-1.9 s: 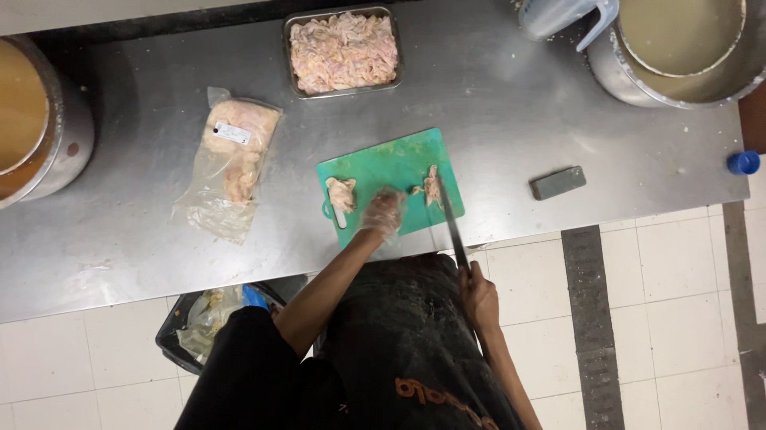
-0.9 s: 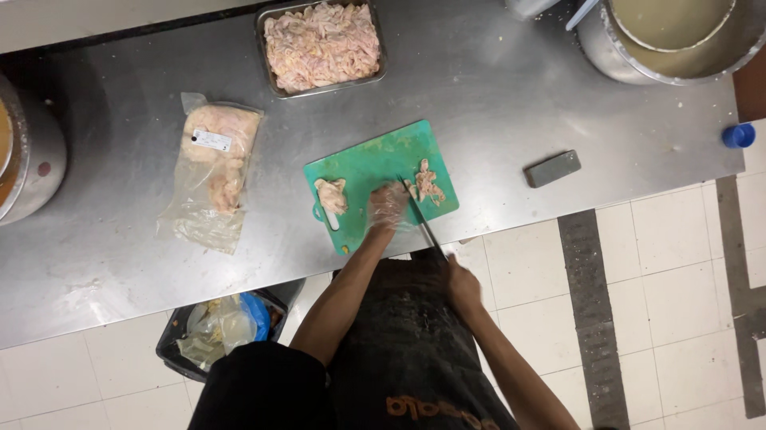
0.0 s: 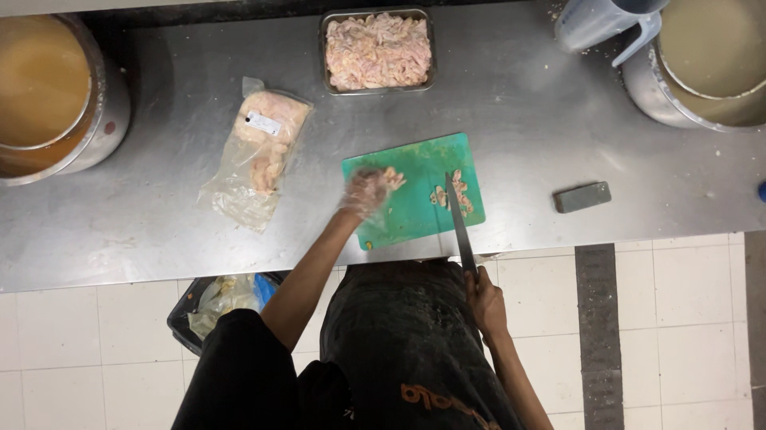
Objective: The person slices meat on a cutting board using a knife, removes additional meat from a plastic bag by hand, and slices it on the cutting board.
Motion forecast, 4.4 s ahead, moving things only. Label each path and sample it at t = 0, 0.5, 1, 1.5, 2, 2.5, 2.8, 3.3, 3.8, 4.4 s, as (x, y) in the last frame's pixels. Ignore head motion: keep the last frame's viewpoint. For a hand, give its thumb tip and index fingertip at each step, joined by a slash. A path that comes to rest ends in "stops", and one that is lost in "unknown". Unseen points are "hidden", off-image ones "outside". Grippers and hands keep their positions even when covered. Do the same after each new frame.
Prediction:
long kitchen knife: (462, 234) (469, 232) (459, 234) (477, 231) (477, 234) (484, 239) (477, 239) (458, 241) (462, 242) (467, 239)
broad raw meat piece: (388, 180) (409, 198) (413, 186) (445, 177) (442, 192) (452, 180) (440, 192) (432, 190) (431, 196) (438, 194)
left hand: (385, 188)/(384, 171) (419, 197)/(418, 196) (387, 196)/(385, 173) (442, 173)/(438, 170) (392, 190)/(386, 176) (452, 190)/(453, 170) (439, 193)/(432, 185) (430, 182)/(425, 191) (425, 188)/(413, 175) (429, 198)/(423, 193)
right hand: (468, 275)/(471, 277) (472, 264)/(477, 260) (469, 270)/(473, 273) (480, 269)/(481, 271) (482, 273)/(482, 279) (484, 276)/(486, 280) (482, 281)/(485, 281) (470, 284)/(476, 276) (470, 279)/(475, 276) (476, 279)/(484, 272)

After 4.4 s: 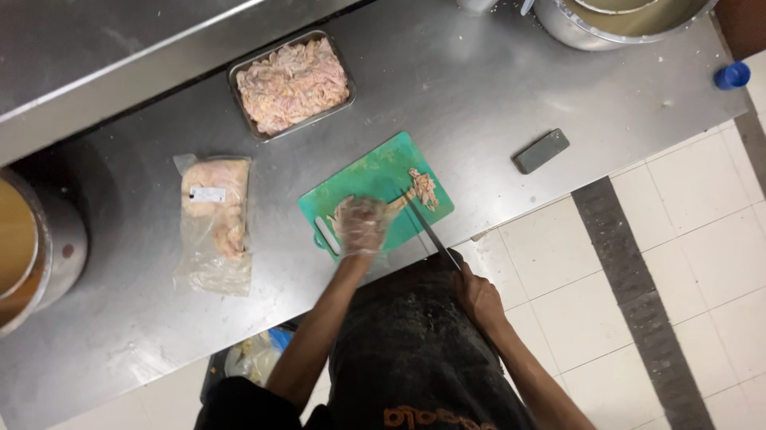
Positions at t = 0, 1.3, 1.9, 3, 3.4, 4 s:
long kitchen knife: (436, 240) (425, 250) (441, 262) (465, 226) (430, 230) (407, 217)
broad raw meat piece: (394, 207) (401, 218) (395, 222) (398, 199) (394, 209) (394, 206)
left hand: (386, 214)/(379, 210) (396, 225)/(393, 224) (389, 219)/(388, 226) (404, 192)/(400, 211) (386, 224)/(383, 222) (397, 207)/(391, 209)
right hand: (456, 277)/(462, 266) (449, 284)/(454, 274) (466, 294)/(466, 273) (478, 262)/(483, 263) (452, 257)/(456, 249) (427, 249)/(434, 238)

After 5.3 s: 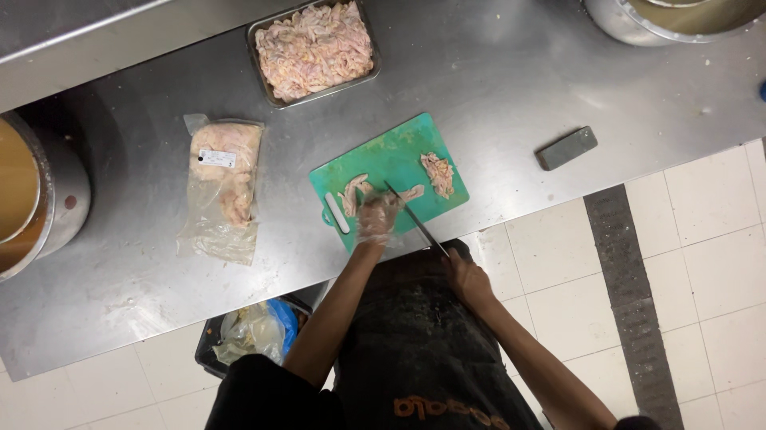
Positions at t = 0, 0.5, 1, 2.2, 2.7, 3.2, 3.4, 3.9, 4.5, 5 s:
long kitchen knife: (423, 228) (445, 241) (442, 186) (445, 206) (395, 195) (451, 211) (439, 212) (444, 196) (434, 196) (433, 224)
long raw meat strip: (353, 192) (353, 192) (353, 192) (386, 181) (347, 210) (410, 186) (409, 188) (432, 176) (419, 184) (420, 196)
left hand: (395, 199)/(392, 199) (396, 194)/(390, 196) (397, 206)/(394, 209) (382, 192)/(390, 173) (356, 210)/(358, 208) (397, 190)/(392, 183) (383, 194)/(384, 194) (419, 182)/(422, 181) (414, 187)/(415, 181) (410, 199)/(407, 196)
right hand: (446, 259)/(453, 251) (467, 277)/(471, 255) (454, 218)/(459, 213) (459, 243)/(466, 237) (417, 229)/(421, 216) (464, 252)/(470, 242) (459, 253)/(464, 248) (456, 238)/(461, 225) (455, 236)/(461, 224) (448, 253)/(454, 244)

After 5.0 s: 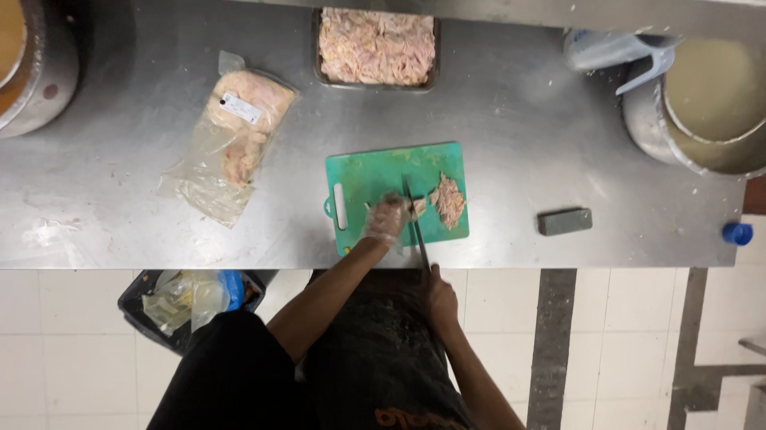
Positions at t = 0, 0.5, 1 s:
long kitchen knife: (420, 239) (428, 253) (432, 242)
long raw meat strip: (413, 208) (413, 205) (386, 197)
left hand: (405, 208)/(403, 203) (408, 202)/(401, 203) (394, 193)/(378, 188)
right hand: (424, 271)/(432, 265) (441, 302)/(445, 296) (441, 284)/(447, 276)

